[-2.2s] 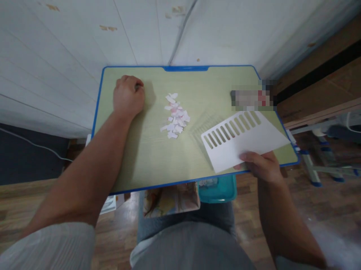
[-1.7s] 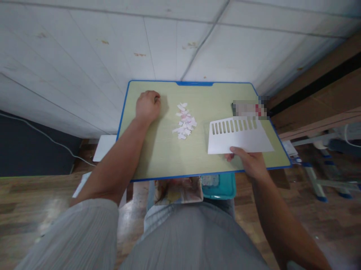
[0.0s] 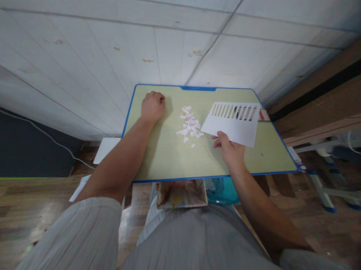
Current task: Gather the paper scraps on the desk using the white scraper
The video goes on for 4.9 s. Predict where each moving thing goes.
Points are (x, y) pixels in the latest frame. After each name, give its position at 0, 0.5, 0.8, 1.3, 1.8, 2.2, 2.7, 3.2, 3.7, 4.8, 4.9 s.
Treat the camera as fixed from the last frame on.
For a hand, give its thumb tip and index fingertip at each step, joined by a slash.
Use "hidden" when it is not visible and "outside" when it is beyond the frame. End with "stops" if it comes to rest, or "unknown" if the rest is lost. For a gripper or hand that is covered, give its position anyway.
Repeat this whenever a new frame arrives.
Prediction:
white slotted plastic scraper: (232, 123) (230, 123) (236, 123) (229, 123) (224, 127) (229, 127) (233, 138) (237, 143) (248, 147) (252, 147) (248, 138)
right hand: (216, 131)/(215, 143) (216, 131)/(214, 142) (219, 130)/(216, 141) (215, 132)/(214, 142) (214, 141)/(216, 145) (218, 142)/(218, 148) (222, 150)/(222, 160) (225, 155)/(226, 167) (237, 159)/(240, 174) (241, 157)/(245, 163) (235, 151)/(237, 157)

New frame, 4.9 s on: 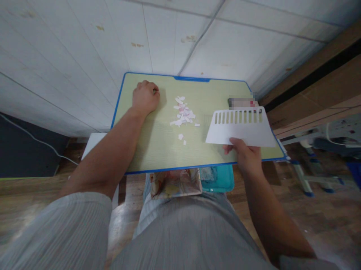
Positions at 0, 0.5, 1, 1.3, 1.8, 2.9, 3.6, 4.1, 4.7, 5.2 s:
white slotted plastic scraper: (240, 127) (220, 127) (231, 137) (235, 136) (233, 138) (229, 139) (209, 119) (224, 121) (223, 123) (235, 128)
right hand: (227, 141)/(229, 146) (212, 141)/(215, 150) (226, 148)/(231, 155) (229, 146)/(232, 152) (230, 149)/(235, 154) (228, 149)/(233, 153) (202, 134)/(204, 143) (215, 134)/(217, 142) (213, 137)/(215, 146) (223, 139)/(225, 151)

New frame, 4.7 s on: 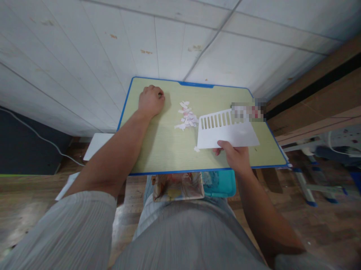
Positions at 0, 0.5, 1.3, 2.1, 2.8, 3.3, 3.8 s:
white slotted plastic scraper: (226, 128) (238, 133) (239, 140) (237, 140) (227, 116) (222, 104) (218, 103)
right hand: (217, 142)/(218, 151) (226, 144)/(227, 155) (233, 151)/(236, 160) (233, 149)/(235, 157) (216, 125)/(217, 127) (212, 116)/(218, 122) (208, 114)/(215, 124)

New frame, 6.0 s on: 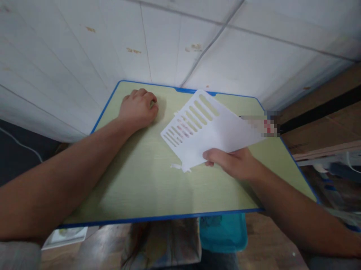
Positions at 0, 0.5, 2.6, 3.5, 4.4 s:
white slotted plastic scraper: (208, 130) (204, 135) (286, 183) (247, 158) (225, 154)
right hand: (199, 151)/(206, 161) (193, 157)/(205, 168) (263, 195)/(267, 204) (227, 171)/(226, 182) (206, 169)/(211, 190)

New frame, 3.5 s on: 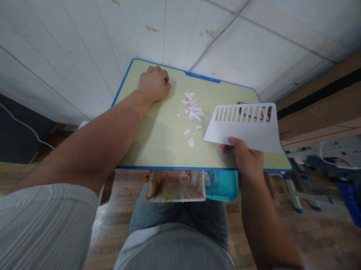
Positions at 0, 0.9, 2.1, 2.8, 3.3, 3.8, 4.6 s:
white slotted plastic scraper: (244, 127) (228, 122) (229, 134) (260, 148) (272, 148) (267, 148) (235, 117)
right hand: (227, 138)/(226, 147) (211, 135)/(214, 152) (212, 151)/(217, 166) (242, 159)/(247, 167) (253, 159)/(255, 161) (253, 157)/(255, 162) (221, 129)/(220, 141)

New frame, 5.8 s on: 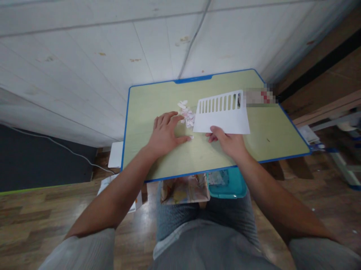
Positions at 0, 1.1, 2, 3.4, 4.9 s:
white slotted plastic scraper: (222, 114) (218, 120) (227, 143) (216, 140) (229, 140)
left hand: (188, 139)/(184, 119) (174, 128)/(176, 126) (168, 103)/(166, 97) (172, 100)/(168, 98) (170, 102)/(169, 98)
right hand: (209, 127)/(210, 137) (208, 133)/(208, 139) (217, 159)/(221, 169) (205, 156)/(214, 169) (220, 152)/(223, 166)

